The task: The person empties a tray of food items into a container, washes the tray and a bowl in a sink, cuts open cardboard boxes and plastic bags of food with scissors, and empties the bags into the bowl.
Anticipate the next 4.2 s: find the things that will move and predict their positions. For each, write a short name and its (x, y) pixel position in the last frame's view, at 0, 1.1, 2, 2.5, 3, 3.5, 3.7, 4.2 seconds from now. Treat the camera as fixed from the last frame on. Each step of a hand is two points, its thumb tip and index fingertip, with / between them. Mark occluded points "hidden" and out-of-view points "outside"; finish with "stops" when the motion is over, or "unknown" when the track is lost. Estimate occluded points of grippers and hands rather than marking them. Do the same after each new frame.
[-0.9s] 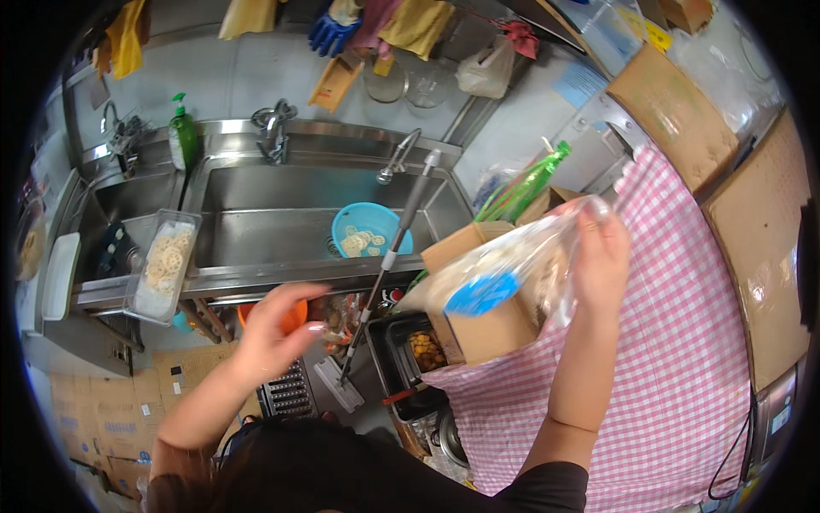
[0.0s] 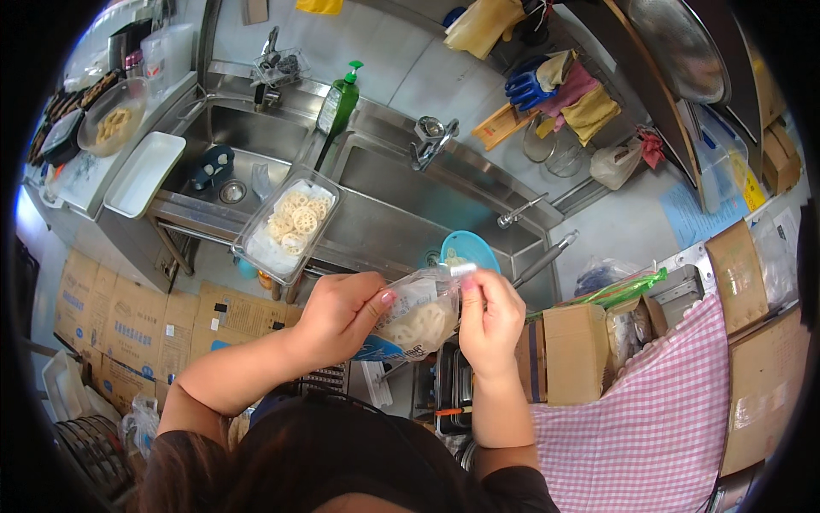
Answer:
clear plastic lotus root bag with blue label: (410, 315) (305, 371) (360, 337) (427, 234) (425, 203) (456, 248) (463, 252) (480, 252)
left hand: (392, 297)/(377, 307) (330, 467)/(323, 460) (395, 386)/(374, 389) (411, 202)/(419, 206) (409, 176)/(417, 177) (464, 212)/(471, 216) (467, 226)/(470, 229) (477, 238)/(470, 243)
right hand: (475, 276)/(474, 276) (395, 487)/(395, 487) (449, 449)/(446, 443) (483, 210)/(478, 212) (468, 228)/(466, 228) (447, 269)/(447, 266) (466, 274)/(466, 269) (491, 261)/(488, 259)

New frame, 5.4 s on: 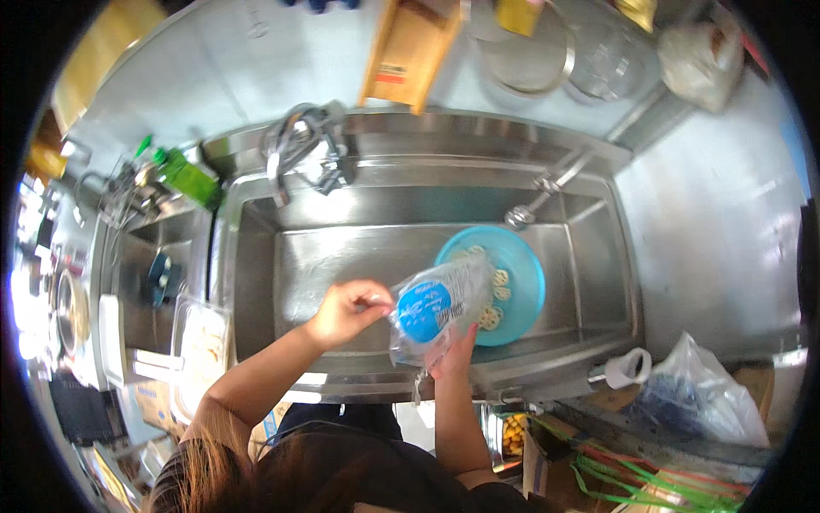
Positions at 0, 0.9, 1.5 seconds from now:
clear plastic lotus root bag with blue label: (438, 308) (184, 489) outside
left hand: (387, 313)/(387, 300) (210, 502)/(200, 487) (228, 512)/(228, 509)
right hand: (470, 319)/(450, 304) (172, 493)/(167, 477) (191, 437)/(186, 426)

